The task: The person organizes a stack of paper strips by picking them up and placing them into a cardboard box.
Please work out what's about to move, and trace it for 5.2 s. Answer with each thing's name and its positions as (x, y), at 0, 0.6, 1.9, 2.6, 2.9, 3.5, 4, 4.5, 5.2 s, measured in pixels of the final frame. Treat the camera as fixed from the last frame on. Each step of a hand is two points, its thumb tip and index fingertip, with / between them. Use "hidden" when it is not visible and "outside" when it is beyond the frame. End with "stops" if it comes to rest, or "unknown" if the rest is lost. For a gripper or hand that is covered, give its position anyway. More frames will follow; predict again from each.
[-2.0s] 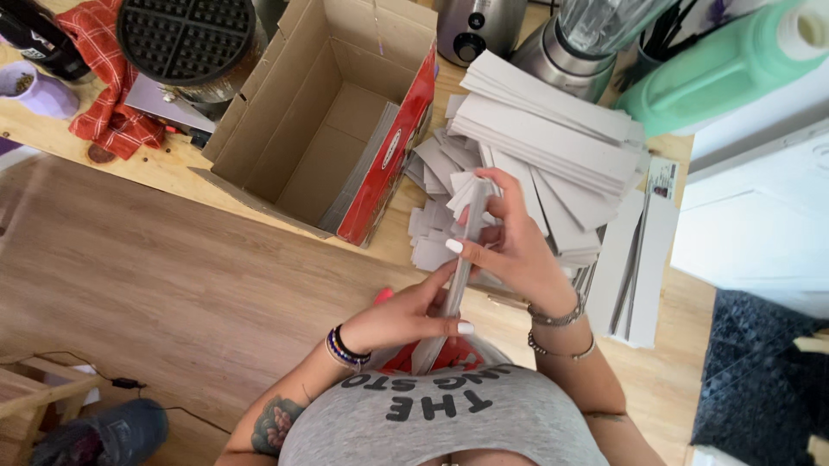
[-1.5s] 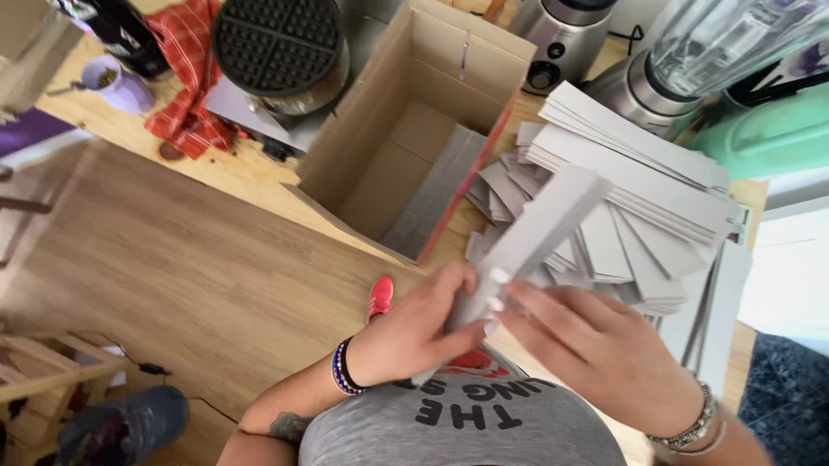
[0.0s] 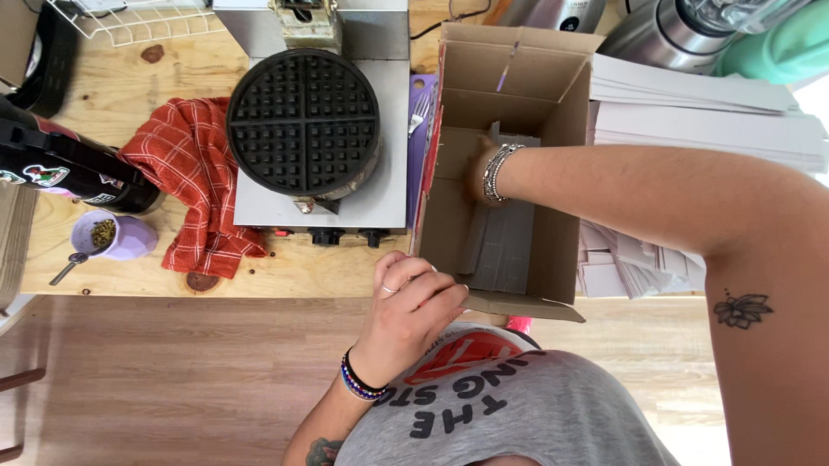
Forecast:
first bundle of grey paper strips: (492, 214) (511, 211) stops
red and brown cardboard box: (503, 175) (485, 173) stops
second bundle of grey paper strips: hidden hidden (816, 224) (791, 248) (671, 280) (648, 283) (697, 277) (657, 286) (672, 297)
left hand: (466, 300)/(466, 292) (505, 347)/(498, 320) outside outside/(811, 237) (714, 263)/(715, 261) (674, 267)/(688, 270) (739, 275)/(719, 267) (703, 279)/(678, 252) (724, 293)/(695, 265)
right hand: (486, 192)/(473, 194) (802, 218)/(732, 161) (794, 241)/(818, 237) (824, 327)/(800, 304) outside (797, 245)/(823, 236) outside (804, 260)/(799, 243) outside

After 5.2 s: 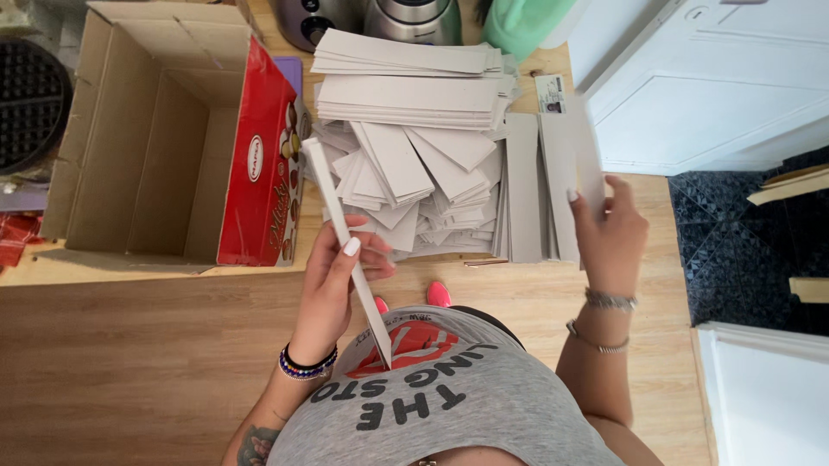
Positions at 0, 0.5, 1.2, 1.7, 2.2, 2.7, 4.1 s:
second bundle of grey paper strips: (350, 254) (351, 260) (353, 266) (346, 251) (369, 251) (344, 252) (341, 248)
left hand: (350, 244)/(363, 222) (365, 240)/(373, 225) (345, 250)/(374, 235) (337, 238)/(360, 218) (378, 248)/(366, 210) (358, 250)/(348, 205) (365, 244)/(353, 207)
right hand: (576, 196)/(606, 179) (388, 311)/(365, 283) (547, 213)/(573, 215) (597, 196)/(598, 205) (413, 302)/(395, 288) (555, 194)/(581, 195) (394, 310)/(376, 271)

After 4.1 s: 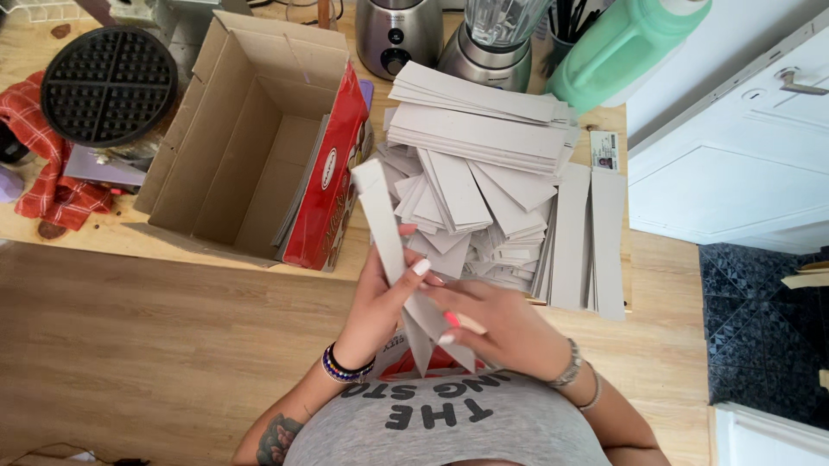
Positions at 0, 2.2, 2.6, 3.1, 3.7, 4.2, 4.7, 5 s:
second bundle of grey paper strips: (395, 265) (344, 245) (359, 239) (400, 264) (431, 271) (436, 276) stops
left hand: (420, 265)/(410, 228) (377, 252)/(367, 222) (366, 230)/(373, 210) (406, 244)/(417, 229) (443, 260)/(445, 232) (447, 276)/(454, 250) (454, 286)/(457, 255) (446, 285)/(451, 254)
right hand: (439, 334)/(425, 292) (720, 111)/(715, 113) (582, 238)/(608, 237) (614, 231)/(647, 214) (438, 276)/(445, 242) (595, 213)/(619, 198) (592, 264)/(625, 256) (585, 259)/(614, 260)

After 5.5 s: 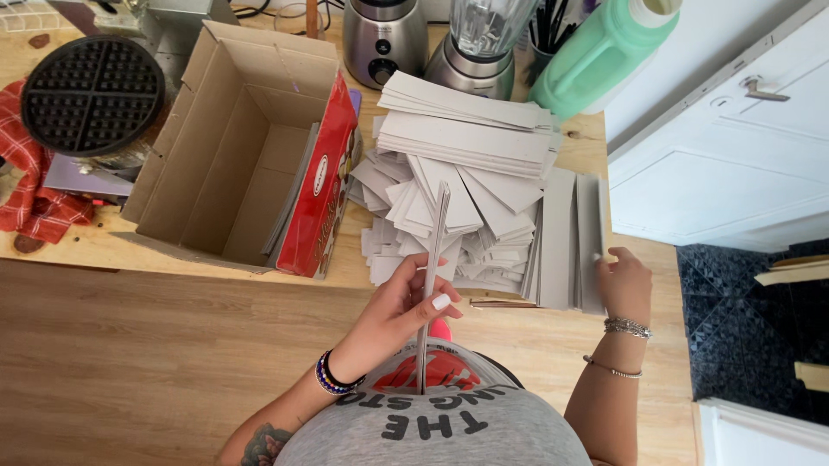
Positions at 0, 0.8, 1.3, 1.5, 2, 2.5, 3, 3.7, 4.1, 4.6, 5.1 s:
second bundle of grey paper strips: (429, 287) (431, 276) (436, 283) (440, 280) (451, 274) (463, 273) (464, 277) (427, 264) (422, 288) (423, 277) (426, 262)
left hand: (445, 299)/(446, 265) (441, 275)/(436, 240) (450, 285)/(449, 251) (455, 284)/(454, 251) (464, 277)/(465, 248) (476, 278)/(478, 248) (477, 285)/(479, 256) (434, 264)/(439, 237) (407, 260)/(452, 271) (419, 260)/(449, 254) (422, 248)/(452, 246)
right hand: (602, 260)/(611, 255) (447, 342)/(431, 290) (575, 257)/(603, 253) (576, 262)/(602, 255) (588, 264)/(613, 253) (578, 262)/(606, 270) (597, 259)/(623, 259) (449, 323)/(432, 284) (589, 269)/(608, 271) (583, 267)/(610, 274) (581, 259)/(606, 266)

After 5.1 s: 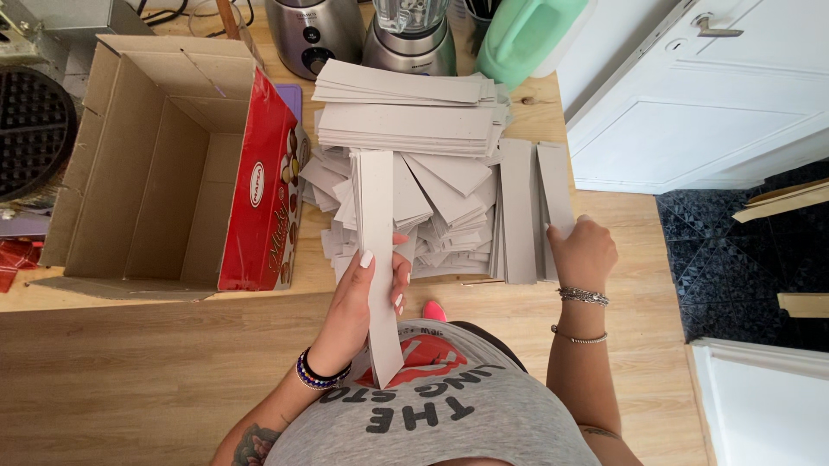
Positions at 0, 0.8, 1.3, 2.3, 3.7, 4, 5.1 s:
second bundle of grey paper strips: (377, 265) (348, 247) (347, 236) (383, 269) (317, 281) (345, 276) (398, 269)
left hand: (368, 252)/(404, 244) (349, 245)/(370, 226) (343, 230)/(360, 203) (373, 255)/(418, 250) (324, 292)/(337, 248) (345, 283)/(359, 239) (407, 279)/(412, 244)
right hand: (548, 230)/(575, 234) (580, 224)/(561, 203) (381, 287)/(387, 233) (382, 198)/(361, 147) (486, 275)/(491, 243) (355, 319)/(358, 264) (544, 224)/(566, 219)

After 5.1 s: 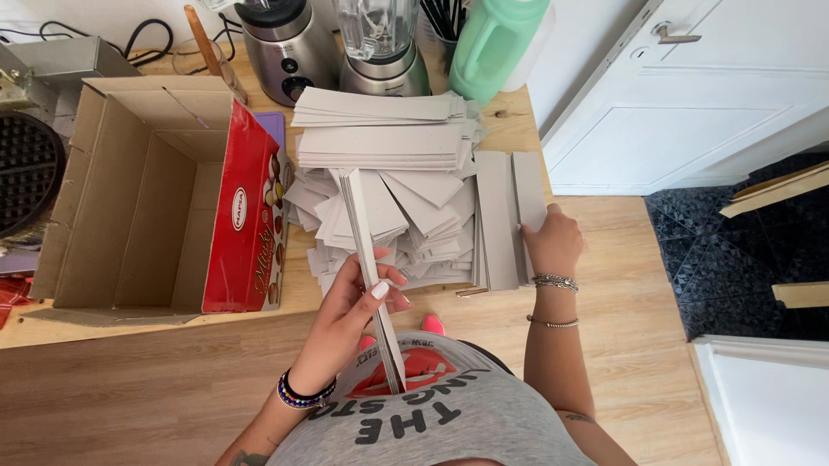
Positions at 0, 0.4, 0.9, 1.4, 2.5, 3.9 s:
second bundle of grey paper strips: (373, 280) (384, 281) (383, 272) (380, 275) (391, 288) (354, 278)
left hand: (381, 288)/(386, 255) (391, 285)/(398, 255) (395, 274)/(393, 234) (396, 292)/(397, 246) (405, 319)/(406, 282) (372, 301)/(368, 253)
right hand: (523, 230)/(545, 224) (534, 227)/(554, 216) (400, 308)/(395, 260) (428, 297)/(415, 259) (524, 234)/(552, 221) (390, 307)/(381, 273)

